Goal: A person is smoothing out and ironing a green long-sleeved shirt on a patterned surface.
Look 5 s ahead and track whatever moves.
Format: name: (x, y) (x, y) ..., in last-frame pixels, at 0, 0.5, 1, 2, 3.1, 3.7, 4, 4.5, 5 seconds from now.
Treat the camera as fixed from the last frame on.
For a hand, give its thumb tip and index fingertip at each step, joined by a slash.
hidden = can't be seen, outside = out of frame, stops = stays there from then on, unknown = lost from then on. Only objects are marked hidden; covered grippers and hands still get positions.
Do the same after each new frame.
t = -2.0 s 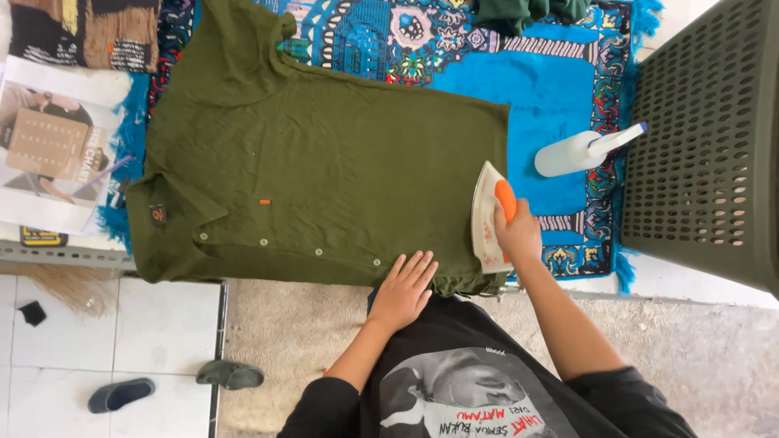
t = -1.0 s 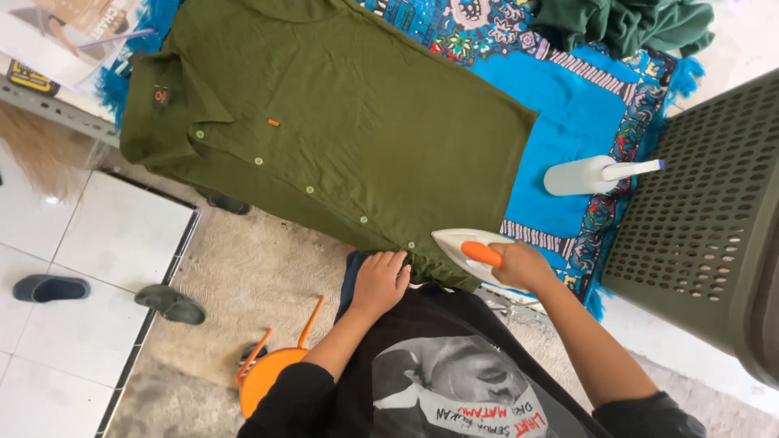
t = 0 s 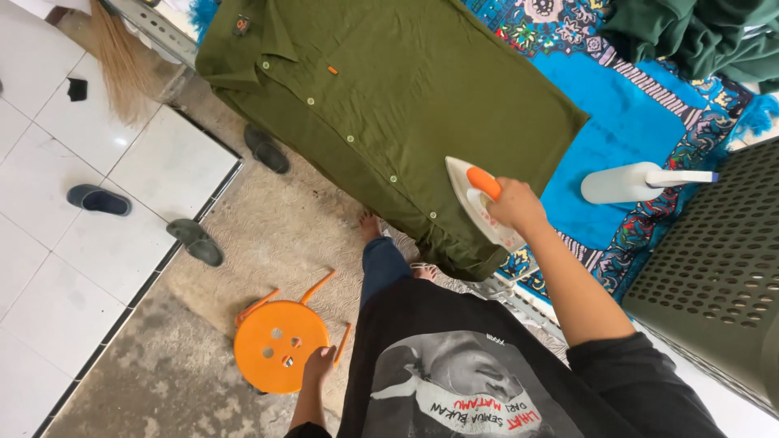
white iron with orange handle: (482, 200) (519, 192) (519, 205) (520, 233) (532, 212) (521, 177) (489, 198) (480, 199) (489, 196)
left hand: (335, 343)/(332, 347) (337, 332)/(333, 332) (338, 342)/(334, 343) (333, 343)/(330, 343) (339, 336)/(334, 336) (337, 320)/(334, 321) (336, 341)/(331, 342) (325, 351)/(320, 353) (336, 357)/(331, 358)
right hand: (492, 200)/(494, 200) (528, 190)/(527, 185) (529, 201)/(536, 195) (542, 210)/(536, 222) (546, 187)/(541, 200) (522, 153)/(536, 167) (486, 185)/(507, 187) (477, 182)/(496, 194) (486, 178)/(504, 190)

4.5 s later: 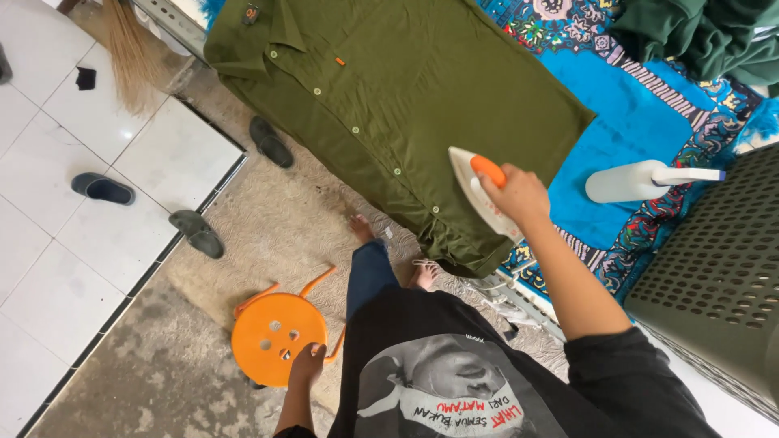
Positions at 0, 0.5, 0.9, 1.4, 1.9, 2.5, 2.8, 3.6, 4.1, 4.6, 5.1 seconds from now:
white iron with orange handle: (484, 191) (493, 189) (501, 169) (504, 165) (499, 167) (474, 185) (439, 161) (349, 94) (410, 147) (358, 105) (471, 182)
left hand: (324, 343)/(319, 345) (335, 349)/(330, 351) (338, 338)/(331, 337) (336, 334)/(334, 336) (331, 347)/(331, 349) (341, 339)/(339, 340) (328, 313)/(323, 315) (279, 55)/(266, 47) (266, 63)/(259, 65) stops
right hand: (482, 174)/(500, 187) (491, 169)/(509, 183) (502, 144)/(516, 166) (504, 140)/(519, 165) (500, 143)/(518, 163) (471, 166)/(490, 184) (434, 143)/(452, 160) (337, 87)/(366, 93) (402, 152)/(424, 154) (349, 103)/(376, 109) (473, 164)/(485, 182)

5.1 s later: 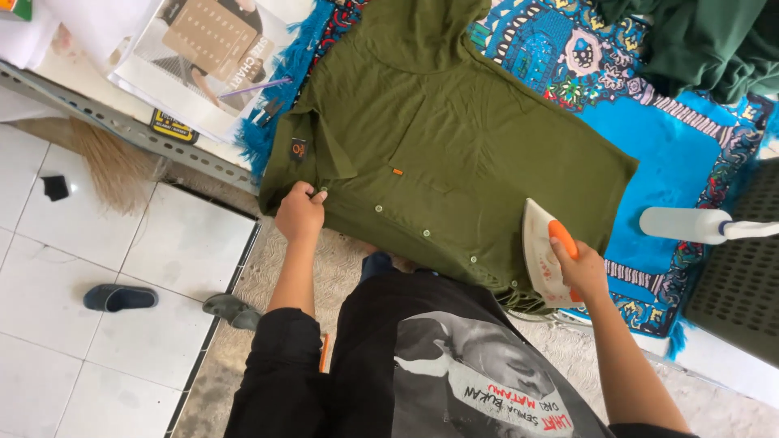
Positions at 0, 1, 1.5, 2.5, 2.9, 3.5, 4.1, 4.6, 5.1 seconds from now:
white iron with orange handle: (550, 255) (493, 278) (493, 285) (483, 310) (463, 286) (445, 243) (437, 257) (436, 279) (441, 287)
left hand: (323, 195)/(312, 194) (408, 251)/(417, 223) (405, 259)/(416, 222) (384, 254)/(402, 219) (378, 254)/(399, 221) (371, 255)/(396, 221) (368, 255)/(394, 221) (376, 253)/(403, 222) (391, 260)/(420, 228)
right hand: (552, 242)/(560, 250) (496, 277)/(505, 281) (489, 290)/(498, 297) (476, 315)/(481, 324) (465, 290)/(480, 282) (449, 243)/(468, 224) (440, 256)/(460, 239) (436, 276)/(455, 259) (445, 285)/(464, 269)

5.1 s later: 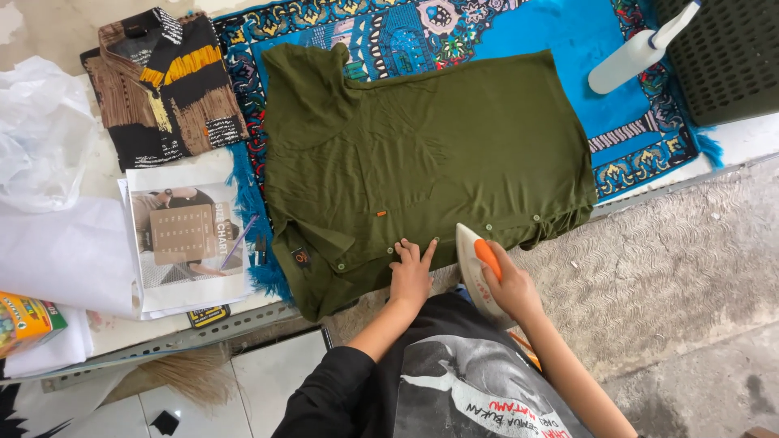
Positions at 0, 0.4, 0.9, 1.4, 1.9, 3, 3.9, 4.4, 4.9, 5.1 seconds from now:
white iron with orange handle: (483, 271) (491, 272) (480, 268) (466, 267) (477, 262) (459, 262) (423, 262) (420, 258) (416, 257) (428, 260)
left hand: (432, 280)/(432, 240) (430, 278)/(430, 241) (425, 280)/(428, 243) (420, 276)/(428, 244) (419, 276)/(428, 245) (360, 261)/(335, 250) (347, 266)/(334, 265) (343, 266)/(335, 271) stops
right hand: (484, 268)/(489, 244) (490, 265)/(497, 242) (480, 263)/(488, 241) (468, 268)/(474, 245) (474, 258)/(481, 235) (463, 273)/(464, 241) (424, 273)/(427, 244) (421, 270)/(423, 242) (417, 271)/(419, 243) (429, 270)/(432, 243)

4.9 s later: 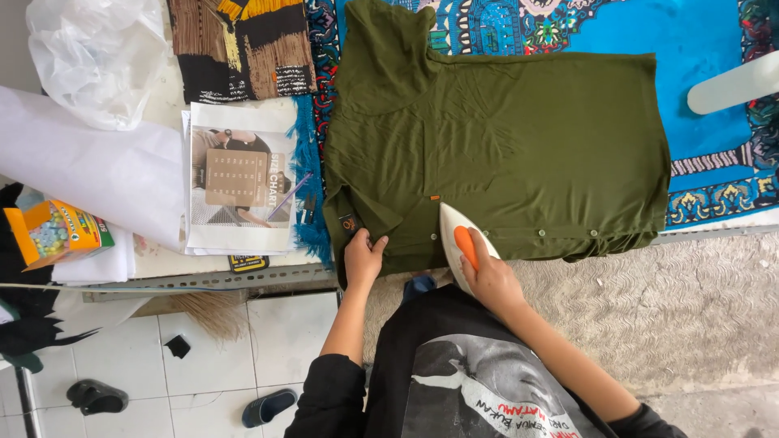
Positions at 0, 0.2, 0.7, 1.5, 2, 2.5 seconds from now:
white iron with orange handle: (464, 247) (476, 252) (463, 248) (489, 265) (551, 300) (418, 257)
right hand: (463, 261)/(469, 232) (476, 263)/(483, 236) (463, 259)/(473, 232) (485, 282)/(496, 253) (551, 307)/(561, 286) (421, 264)/(418, 230)

